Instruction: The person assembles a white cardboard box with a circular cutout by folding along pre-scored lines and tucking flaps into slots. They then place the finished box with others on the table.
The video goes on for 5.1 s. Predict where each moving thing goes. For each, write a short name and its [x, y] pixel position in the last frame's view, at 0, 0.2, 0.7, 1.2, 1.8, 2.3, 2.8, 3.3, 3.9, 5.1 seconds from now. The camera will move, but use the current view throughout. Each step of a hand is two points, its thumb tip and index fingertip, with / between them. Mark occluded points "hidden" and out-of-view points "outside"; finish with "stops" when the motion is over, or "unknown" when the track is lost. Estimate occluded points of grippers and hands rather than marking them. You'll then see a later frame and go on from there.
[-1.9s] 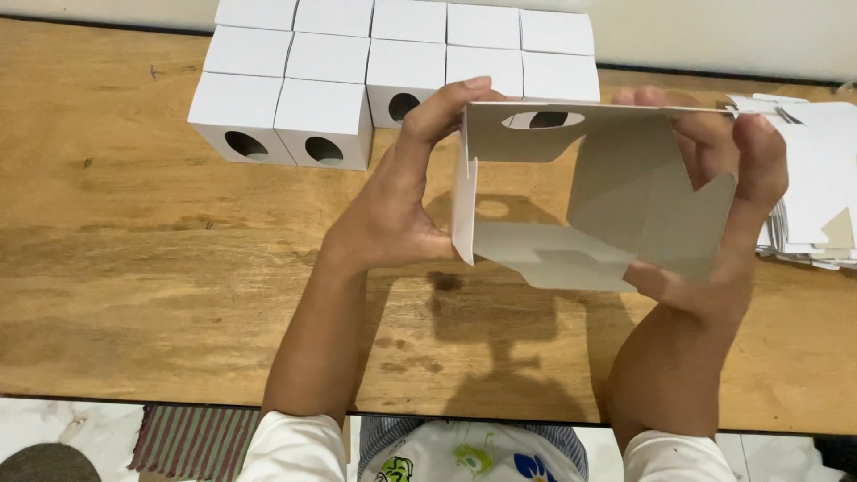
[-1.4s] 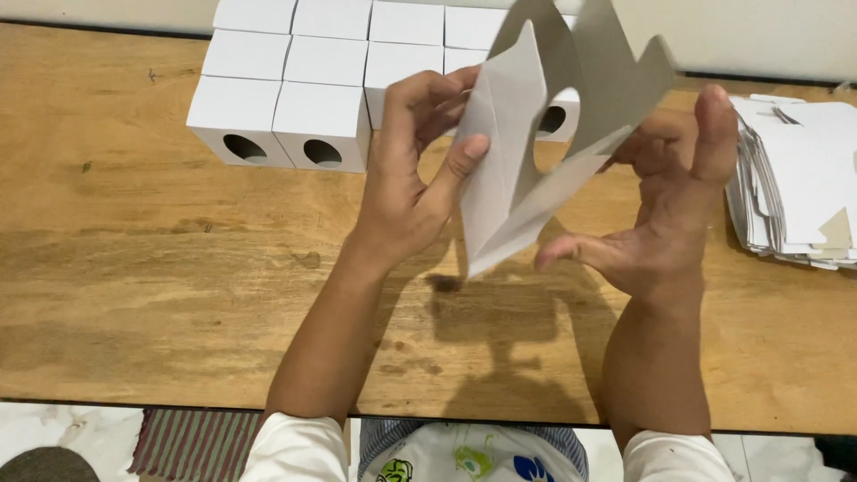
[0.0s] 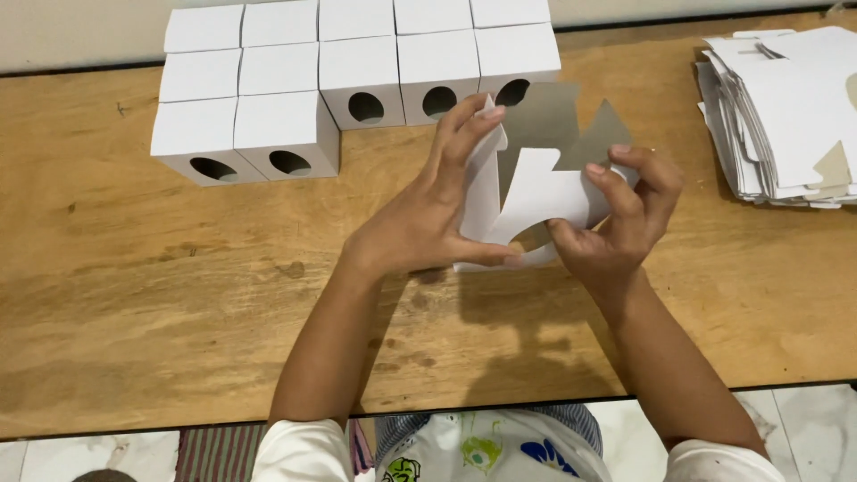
white cardboard box with circular cutout: [542, 187] [523, 185] [471, 185] [459, 176] [458, 169] stops
left hand: [523, 262]/[502, 113] [506, 242]/[516, 152] [463, 243]/[433, 134] [451, 235]/[394, 144] [456, 218]/[427, 140] [454, 211]/[429, 169] [448, 207]/[418, 166] stops
right hand: [573, 198]/[593, 172] [531, 216]/[560, 178] [502, 224]/[533, 160] [484, 225]/[507, 141] [505, 199]/[500, 152] [519, 178]/[498, 162] [503, 207]/[518, 168] [531, 186]/[537, 166] [538, 181]/[539, 163] [534, 161]/[528, 176]

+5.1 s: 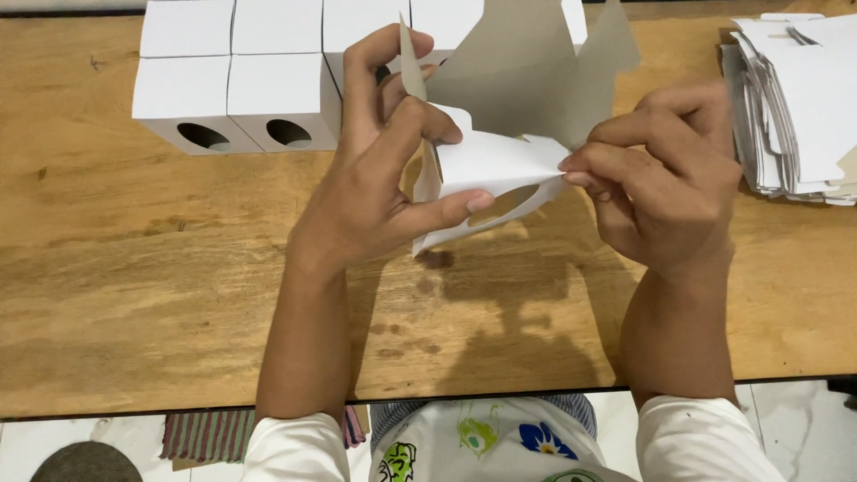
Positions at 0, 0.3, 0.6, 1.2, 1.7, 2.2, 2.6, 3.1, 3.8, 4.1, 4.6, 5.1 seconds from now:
white cardboard box with circular cutout: [502, 145] [505, 143] [508, 143] [511, 145] [514, 143] [518, 146] [521, 144] [524, 144] [529, 135] [527, 130] [527, 128] [514, 132]
left hand: [491, 188]/[456, 142] [492, 184]/[454, 140] [498, 192]/[460, 143] [503, 198]/[463, 151] [508, 200]/[470, 155] [513, 198]/[470, 154] [519, 195]/[474, 156] [526, 202]/[487, 145] [527, 198]/[490, 152] [526, 205]/[491, 152] [525, 194]/[498, 150] [524, 190]/[492, 131]
right hand: [587, 146]/[576, 162] [574, 169]/[565, 155] [570, 181]/[560, 158] [567, 183]/[557, 173] [552, 185]/[538, 166] [550, 190]/[542, 181] [542, 192]/[543, 182] [527, 184]/[527, 185] [500, 189]/[510, 179] [498, 186]/[507, 188] [486, 194]/[497, 188] [500, 184]/[517, 166]

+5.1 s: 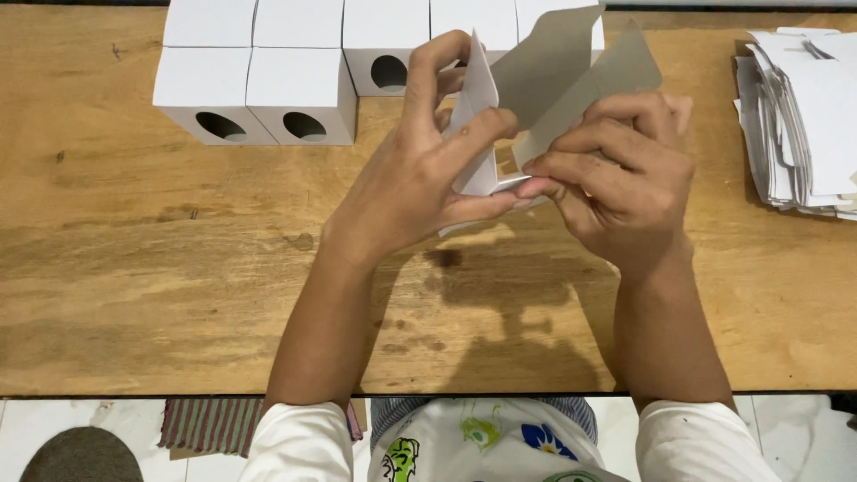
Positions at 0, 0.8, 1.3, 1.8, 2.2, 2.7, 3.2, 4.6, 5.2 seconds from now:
white cardboard box with circular cutout: [533, 129] [527, 135] [532, 144] [526, 155] [567, 94] [532, 130] [526, 135] [498, 125] [484, 129]
left hand: [541, 186]/[511, 127] [519, 180]/[492, 128] [500, 192]/[495, 142] [488, 187]/[501, 133] [481, 125]/[515, 87] [482, 129]/[447, 65] [471, 126]/[436, 73] [449, 109]/[470, 115] [448, 102]/[473, 115]
right hand: [517, 179]/[533, 163] [561, 175]/[596, 128] [629, 205]/[685, 68] [597, 189]/[614, 122] [602, 152]/[682, 55] [594, 207]/[641, 95] [593, 204]/[585, 130] [526, 180]/[550, 108] [525, 183]/[499, 137]

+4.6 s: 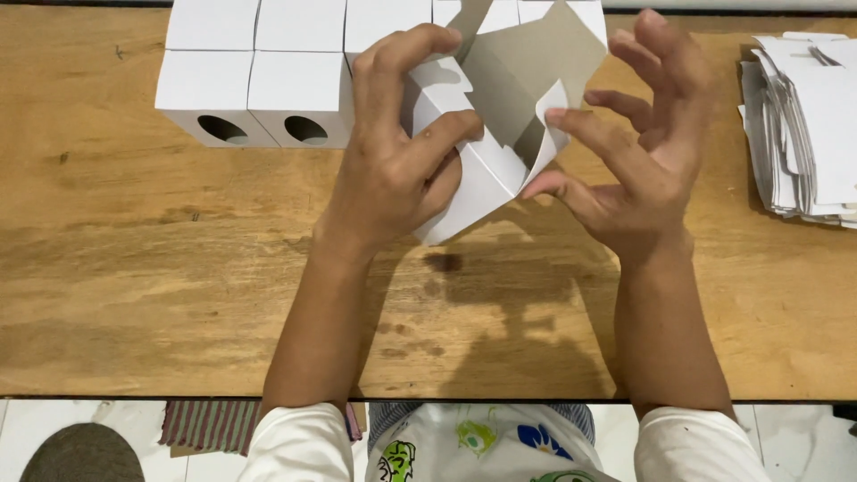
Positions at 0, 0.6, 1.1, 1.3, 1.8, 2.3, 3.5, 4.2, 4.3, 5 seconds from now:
white cardboard box with circular cutout: [498, 137] [484, 140] [496, 135] [503, 130] [510, 137] [507, 143] [498, 151] [500, 163] [499, 162] [507, 168]
left hand: [449, 120]/[470, 126] [448, 114]/[473, 127] [439, 127]/[471, 142] [440, 135]/[475, 147] [431, 110]/[466, 130] [442, 110]/[473, 120] [447, 100]/[475, 108] [461, 105]/[487, 109] [460, 102]/[485, 107] [474, 103]/[492, 111]
right hand: [526, 191]/[550, 119] [525, 196]/[499, 148] [529, 205]/[514, 152] [537, 216]/[552, 155] [579, 187]/[586, 165] [616, 140]/[595, 163] [614, 143]/[580, 168] [565, 196]/[563, 161] [569, 186]/[560, 168] [579, 185]/[578, 172]

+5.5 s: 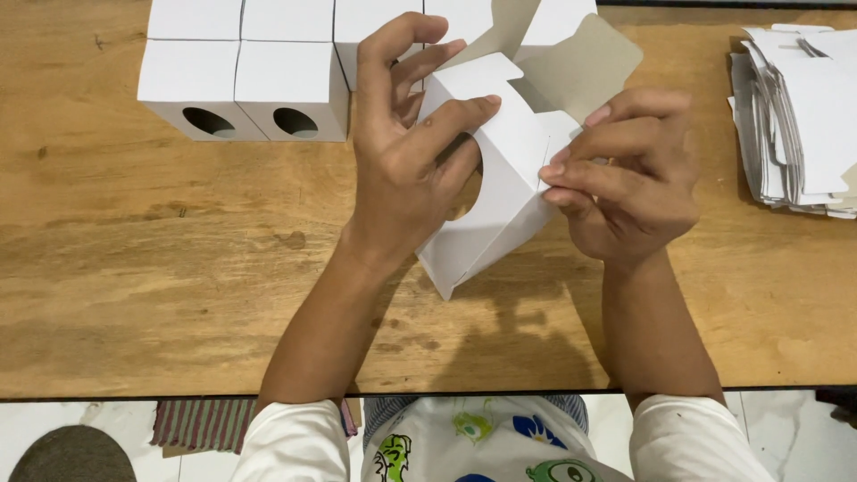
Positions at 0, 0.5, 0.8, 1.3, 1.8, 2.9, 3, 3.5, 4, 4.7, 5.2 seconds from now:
white cardboard box with circular cutout: [502, 163] [499, 165] [501, 165] [527, 130] [541, 102] [543, 125] [545, 147] [537, 64] [566, 106] [570, 81] [570, 77]
left hand: [477, 93]/[492, 104] [474, 100]/[495, 113] [477, 100]/[495, 113] [474, 92]/[479, 108] [479, 130]/[476, 93] [469, 242]/[419, 31] [453, 252]/[428, 29] [556, 181]/[445, 13] [502, 221]/[492, 116] [523, 190]/[524, 123] [548, 209]/[516, 183]
right hand: [561, 195]/[548, 174] [555, 201]/[541, 183] [552, 199]/[542, 185] [614, 199]/[625, 138] [619, 152]/[639, 93] [654, 153]/[667, 90] [658, 161]/[663, 101] [613, 169]/[637, 69] [582, 223]/[565, 168] [618, 148]/[701, 49] [594, 142]/[674, 52]

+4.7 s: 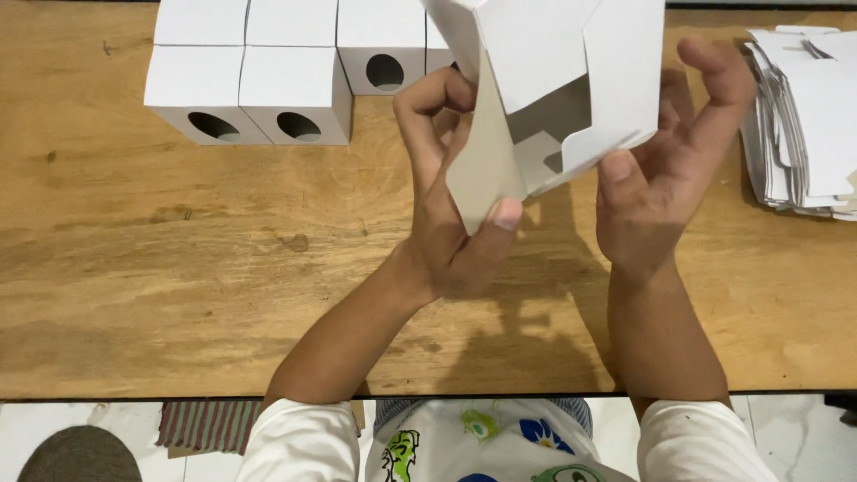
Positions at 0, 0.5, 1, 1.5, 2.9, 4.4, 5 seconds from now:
white cardboard box with circular cutout: [560, 87] [561, 83] [571, 96] [577, 101] [548, 111] [505, 138] [532, 147]
left hand: [512, 196]/[515, 129] [538, 214]/[509, 188] [543, 205]/[497, 185] [537, 196]/[505, 187] [450, 167]/[456, 121] [478, 113]/[476, 110] [514, 213]/[485, 103]
right hand: [609, 153]/[691, 54] [586, 146]/[665, 57] [568, 151]/[605, 88] [565, 155]/[571, 111] [643, 183]/[609, 91] [581, 122]/[601, 43] [584, 211]/[578, 132]

